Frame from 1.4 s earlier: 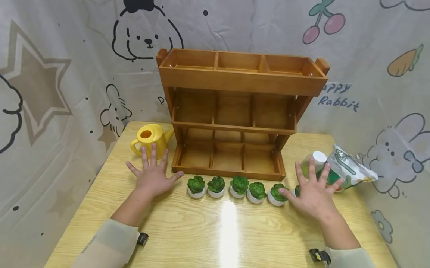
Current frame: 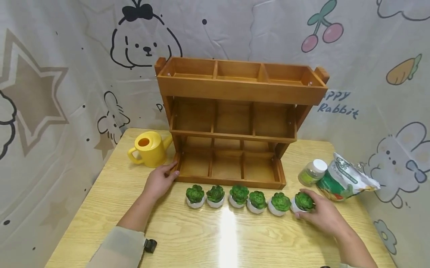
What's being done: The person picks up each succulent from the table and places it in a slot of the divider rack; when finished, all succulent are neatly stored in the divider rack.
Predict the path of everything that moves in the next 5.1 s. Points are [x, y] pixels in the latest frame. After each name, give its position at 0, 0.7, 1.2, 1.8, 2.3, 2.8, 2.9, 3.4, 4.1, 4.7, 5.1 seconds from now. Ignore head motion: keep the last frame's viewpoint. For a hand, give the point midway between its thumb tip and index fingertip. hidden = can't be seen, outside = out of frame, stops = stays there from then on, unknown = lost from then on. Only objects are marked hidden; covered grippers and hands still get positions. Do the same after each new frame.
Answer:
green succulent in white pot: [303, 203] [301, 194] [298, 187] [287, 178] [280, 175] [274, 171] [274, 170] [275, 161] [282, 150] [283, 134] [279, 126]
right hand: [295, 199] [293, 191] [292, 182] [282, 176] [276, 172] [270, 168] [270, 167] [272, 160] [277, 150] [278, 135] [277, 127]

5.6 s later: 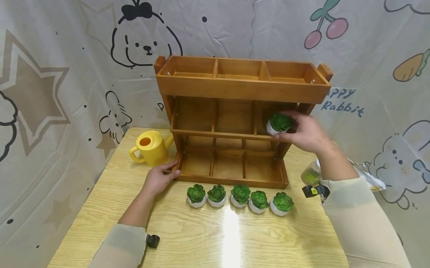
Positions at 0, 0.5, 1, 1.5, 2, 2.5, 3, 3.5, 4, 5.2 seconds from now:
right hand: [276, 126] [274, 127] [275, 126] [282, 130] [287, 136] [293, 145] [293, 157] [289, 172] [283, 184] [275, 200]

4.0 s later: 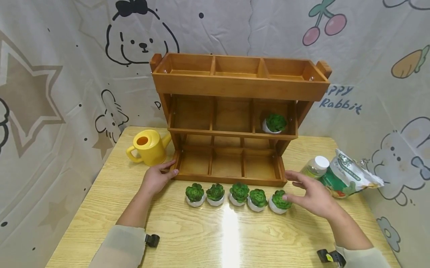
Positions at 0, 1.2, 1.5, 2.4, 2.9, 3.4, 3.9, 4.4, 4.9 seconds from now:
green succulent in white pot: [280, 201] [281, 201] [281, 201] [280, 189] [277, 181] [274, 176] [265, 170] [258, 165] [253, 158]
right hand: [281, 182] [273, 198] [275, 199] [274, 187] [271, 178] [267, 173] [260, 168] [252, 164] [248, 158]

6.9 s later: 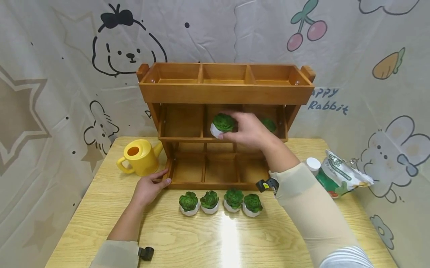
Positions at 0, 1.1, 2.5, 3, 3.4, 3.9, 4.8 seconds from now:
right hand: [219, 125] [215, 126] [230, 129] [236, 136] [241, 145] [247, 155] [253, 181]

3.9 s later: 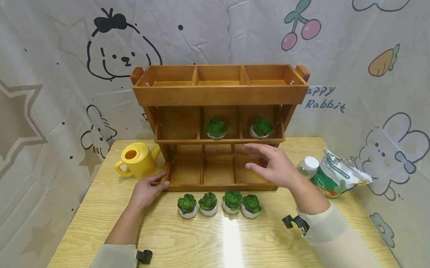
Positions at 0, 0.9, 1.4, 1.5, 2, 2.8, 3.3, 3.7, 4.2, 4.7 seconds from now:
green succulent in white pot: [251, 205] [251, 205] [251, 205] [251, 205] [251, 205] [252, 205] [252, 204] [253, 200] [251, 196] [247, 193]
right hand: [244, 156] [250, 182] [251, 195] [251, 197] [250, 203] [249, 204] [251, 203] [251, 199] [249, 195] [245, 194]

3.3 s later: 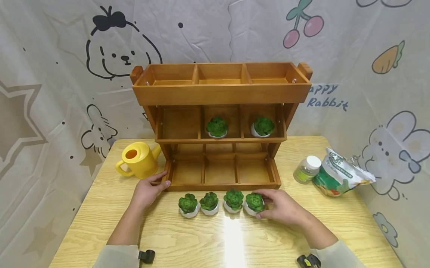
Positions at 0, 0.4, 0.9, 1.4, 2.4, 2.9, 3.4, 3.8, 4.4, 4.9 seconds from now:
green succulent in white pot: [254, 204] [255, 200] [253, 196] [248, 193] [223, 186] [212, 182] [203, 175] [193, 168] [184, 158] [177, 150]
right hand: [252, 202] [253, 198] [251, 195] [246, 194] [222, 187] [212, 182] [203, 176] [194, 170] [185, 159] [178, 151]

